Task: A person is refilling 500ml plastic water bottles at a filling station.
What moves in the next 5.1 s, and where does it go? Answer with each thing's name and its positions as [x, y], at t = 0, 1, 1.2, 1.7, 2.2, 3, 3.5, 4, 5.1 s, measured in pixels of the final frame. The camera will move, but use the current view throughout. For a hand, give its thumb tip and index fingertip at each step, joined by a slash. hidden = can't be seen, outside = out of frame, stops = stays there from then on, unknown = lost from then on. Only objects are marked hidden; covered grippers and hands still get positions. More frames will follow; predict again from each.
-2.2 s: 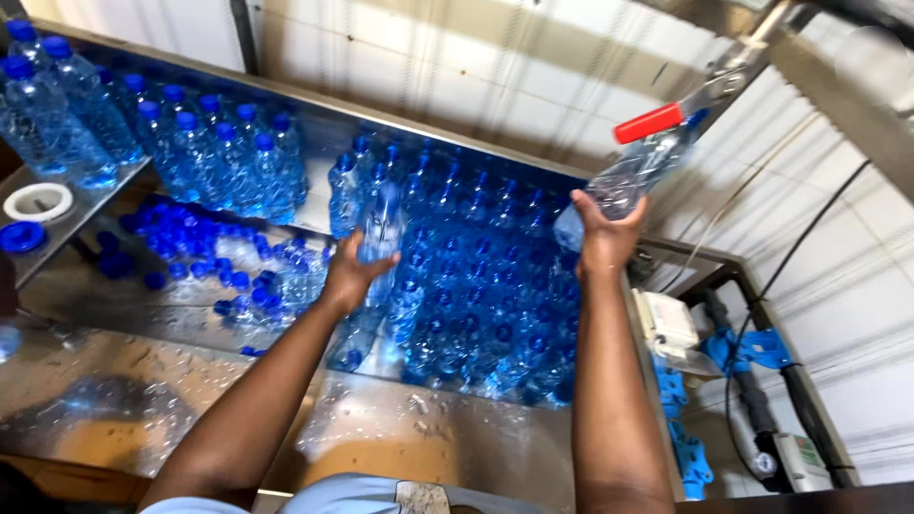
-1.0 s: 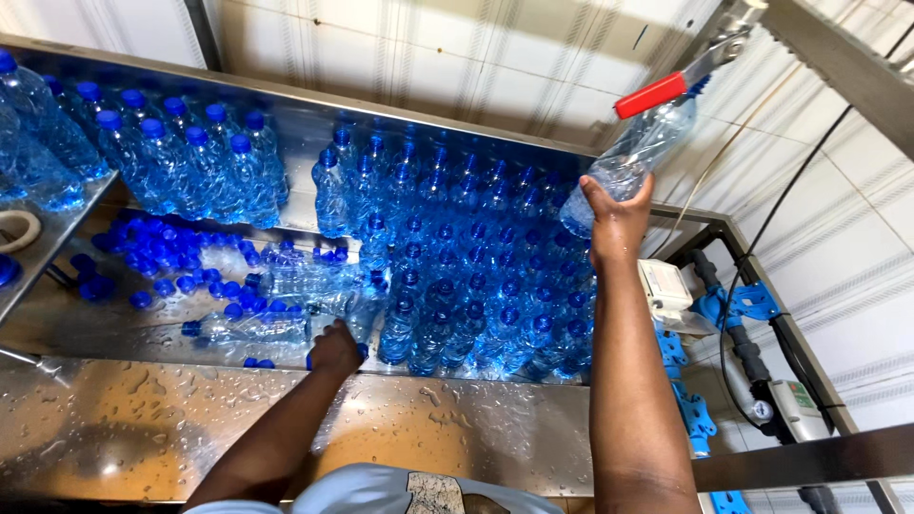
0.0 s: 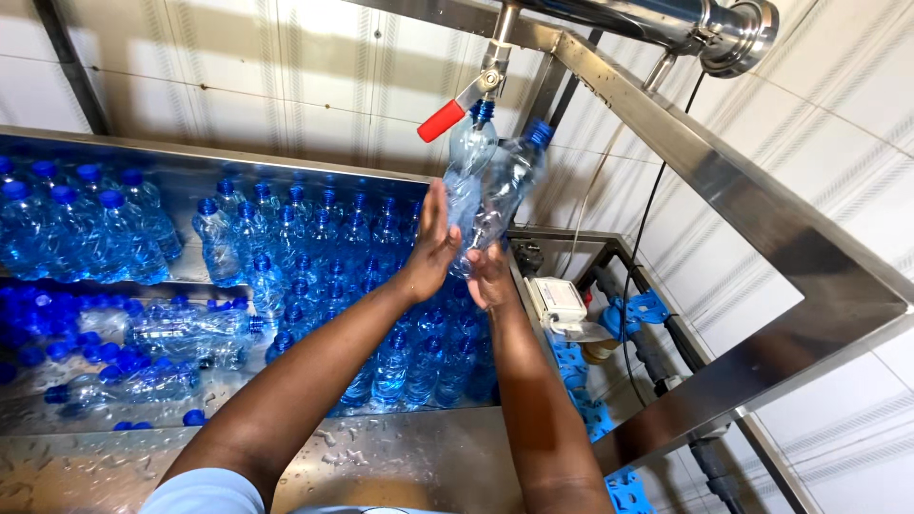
clear blue plastic bottle: [467, 178] [473, 175] [473, 174] [472, 175] [404, 188] [271, 326] [284, 322] hidden hidden
clear blue plastic bottle: [504, 193] [517, 184] [516, 183] [512, 185] [482, 191] [470, 188] [476, 183] [471, 170] [470, 165]
red valve lever handle: [441, 120] [441, 120] [441, 120] [441, 120] [441, 120] [441, 120] [441, 120] [441, 120] [463, 115]
left hand: [460, 227]/[445, 184] [495, 191]/[471, 178] [495, 192]/[471, 180] [493, 192]/[470, 181] [416, 217]/[397, 193] [291, 340]/[270, 324] [295, 346]/[266, 316] [345, 197]/[330, 186] [447, 128]/[450, 119]
right hand: [466, 241]/[478, 205] [505, 216]/[506, 202] [521, 224]/[515, 216] [471, 220]/[509, 201] [457, 228]/[505, 206] [460, 213]/[476, 212] [430, 234]/[475, 211] [423, 221]/[466, 211] [426, 217]/[462, 198]

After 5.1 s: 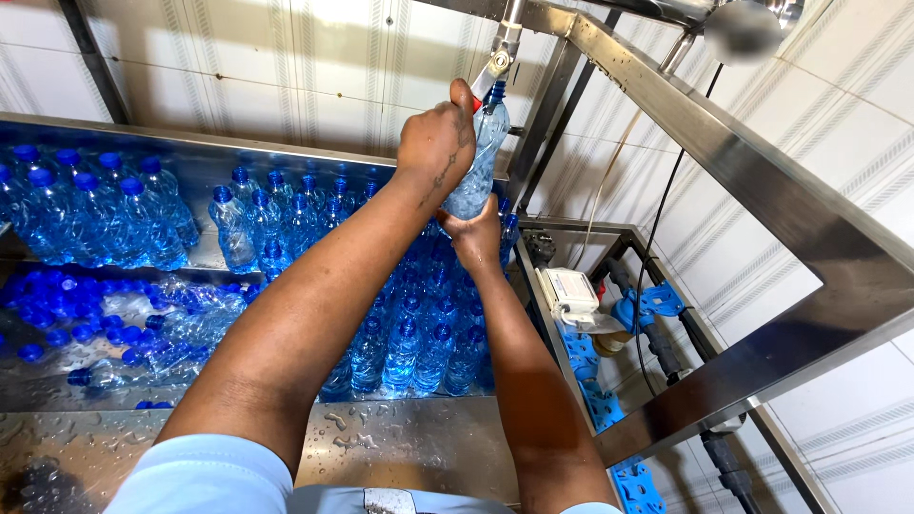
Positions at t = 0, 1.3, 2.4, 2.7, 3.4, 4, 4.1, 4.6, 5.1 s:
clear blue plastic bottle: [478, 154] [476, 155] [434, 427] [434, 423] [430, 420] [437, 429] [435, 427] [426, 426] [426, 424]
left hand: [456, 117]/[459, 108] [454, 116]/[454, 104] [496, 396]/[479, 368] [497, 393]/[482, 367] [489, 405]/[471, 400] [505, 409]/[483, 393] [498, 405]/[480, 384] [499, 382]/[485, 366] [495, 389]/[496, 381]
right hand: [435, 207]/[471, 188] [429, 206]/[467, 191] [413, 462]/[430, 412] [407, 445]/[422, 417] [406, 446]/[425, 424] [411, 441]/[442, 420] [406, 439]/[443, 412] [406, 462]/[437, 415] [398, 461]/[426, 413]

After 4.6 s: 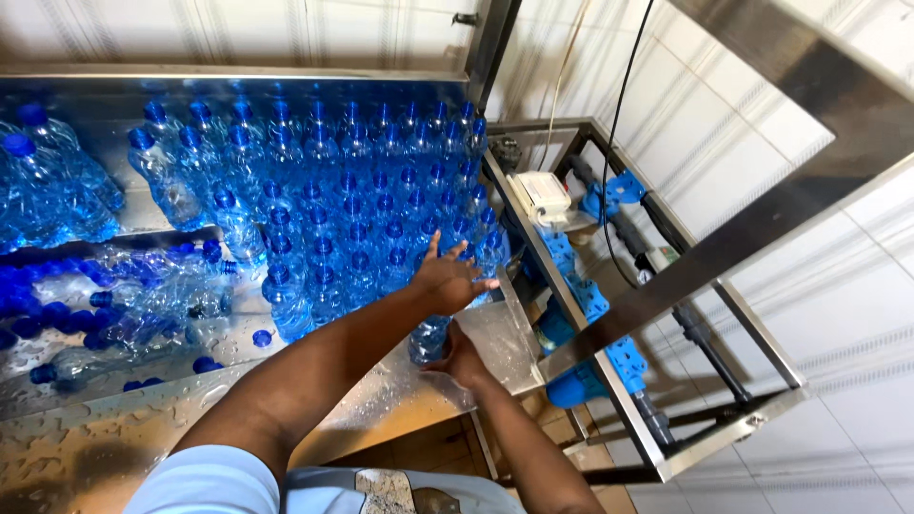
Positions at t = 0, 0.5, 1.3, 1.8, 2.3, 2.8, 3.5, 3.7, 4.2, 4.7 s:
clear blue plastic bottle: [431, 336] [431, 334] [455, 127] [435, 83] [386, 118] [220, 204] [259, 245] [254, 248] hidden hidden
clear blue plastic bottle: hidden hidden hidden hidden hidden hidden hidden [176, 268] [260, 194] [365, 149]
clear blue plastic bottle: [106, 363] [106, 363] [106, 363] [106, 363] [106, 363] [106, 363] [106, 363] [106, 363] [105, 329] [104, 297]
left hand: [498, 281]/[478, 271] [493, 289]/[490, 283] outside outside [394, 44]/outside [251, 239]/[211, 217] [241, 261]/[235, 248] [213, 287]/[196, 277] [174, 233]/[177, 223] [155, 292]/[85, 328]
right hand: [418, 371]/[436, 326] [411, 371]/[426, 326] [436, 171]/[460, 127] [416, 132]/[436, 91] [366, 171]/[385, 120] [230, 231]/[213, 137] [265, 229]/[263, 229] [266, 236]/[259, 226] [224, 266]/[244, 229] [323, 216]/[353, 171]

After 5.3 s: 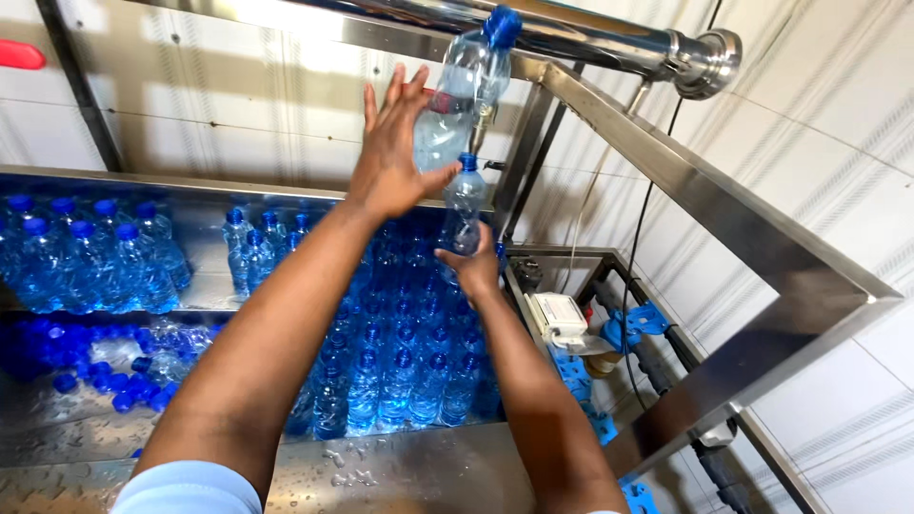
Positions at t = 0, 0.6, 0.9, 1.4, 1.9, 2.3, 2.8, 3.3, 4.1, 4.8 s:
clear blue plastic bottle: [461, 214] [455, 213] [460, 156] [457, 192] [457, 196] [457, 193] [460, 192] [458, 193] [463, 188] [455, 208]
clear blue plastic bottle: [463, 94] [439, 124] [444, 203] [504, 222] [496, 213] [502, 211] [498, 221] [505, 226] [498, 219] [493, 219]
red valve lever handle: [436, 100] [425, 132] [427, 139] stops
left hand: [466, 164]/[437, 89] [451, 201]/[416, 127] [460, 260]/[429, 203] [490, 217]/[461, 205] [485, 211]/[460, 200] [483, 210]/[459, 200] [484, 209]/[457, 197] [485, 211]/[460, 199] [484, 211]/[459, 195] [484, 219]/[457, 199]
right hand: [434, 251]/[470, 220] [428, 246]/[459, 209] [448, 209]/[463, 204] [464, 261]/[475, 239] [461, 264]/[483, 234] [454, 261]/[483, 237] [437, 273]/[497, 228] [452, 265]/[488, 239] [473, 245]/[494, 229] [467, 254]/[511, 225]

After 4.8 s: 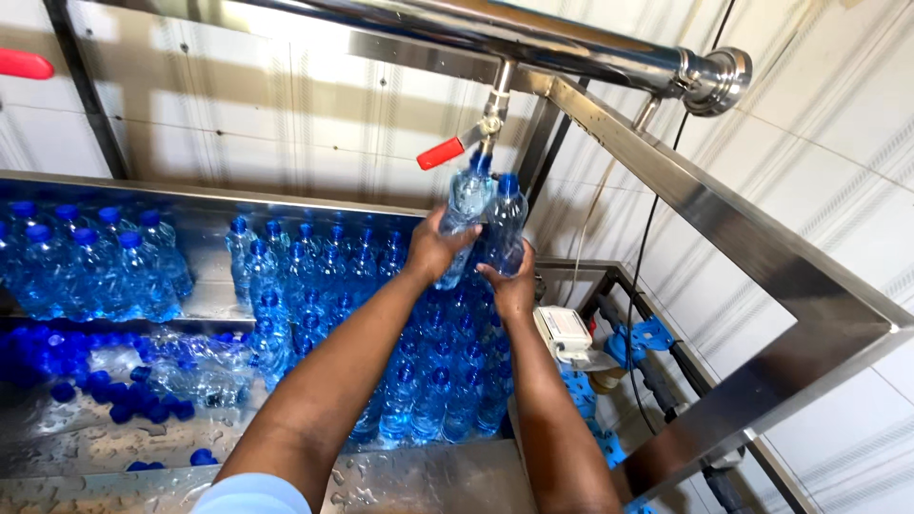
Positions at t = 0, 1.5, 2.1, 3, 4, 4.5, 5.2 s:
clear blue plastic bottle: [463, 217] [318, 395] [318, 395] hidden hidden hidden hidden
clear blue plastic bottle: [501, 228] [506, 218] [500, 207] [469, 207] [473, 206] [472, 209] [410, 251]
clear blue plastic bottle: hidden [231, 368] [278, 263] [521, 218] [520, 225] [510, 226] [490, 215]
left hand: [493, 229]/[466, 209] [257, 365]/[241, 410] [315, 299]/[282, 287] [449, 154]/[437, 128] [493, 232]/[470, 214] [494, 231]/[470, 210] [426, 287]/[393, 253]
right hand: [475, 263]/[518, 235] [463, 248]/[496, 239] [455, 236]/[499, 222] [495, 264]/[483, 236] [479, 263]/[516, 230] [479, 268]/[523, 235] [462, 248]/[506, 218]

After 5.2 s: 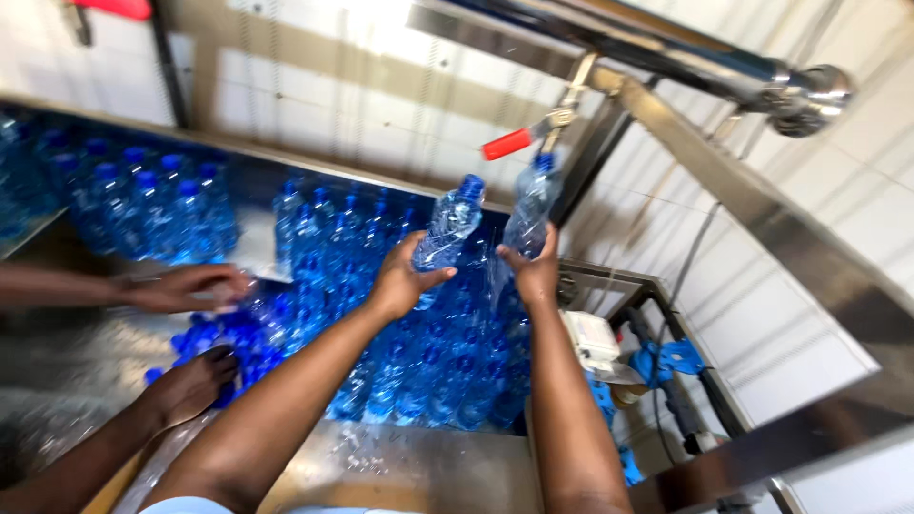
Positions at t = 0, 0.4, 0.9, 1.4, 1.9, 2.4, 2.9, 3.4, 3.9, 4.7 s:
clear blue plastic bottle: [447, 236] [287, 326] [296, 362] [322, 334] [329, 359] [329, 359] hidden hidden hidden hidden
clear blue plastic bottle: [530, 211] [536, 203] [545, 214] [549, 220] [549, 216] [537, 200] [542, 165] [521, 200] [523, 202] [490, 222]
clear blue plastic bottle: hidden [250, 297] [250, 297] [250, 297] [235, 315] [359, 212] [528, 227] [579, 245] [552, 241] [548, 229]
left hand: [458, 273]/[430, 235] [303, 359]/[274, 323] [312, 391]/[291, 368] [326, 378]/[315, 339] [268, 345]/[281, 328] [384, 227]/[382, 209] [525, 212]/[507, 182] [537, 209]/[515, 212] [534, 266]/[519, 210] [503, 244]/[479, 215]
right hand: [497, 239]/[544, 216] [473, 235]/[524, 218] [491, 236]/[535, 221] [494, 245]/[539, 234] [478, 265]/[530, 248] [470, 238]/[515, 226] [538, 270]/[513, 223] [549, 267]/[545, 248] [542, 265]/[546, 250] [513, 264]/[558, 239]

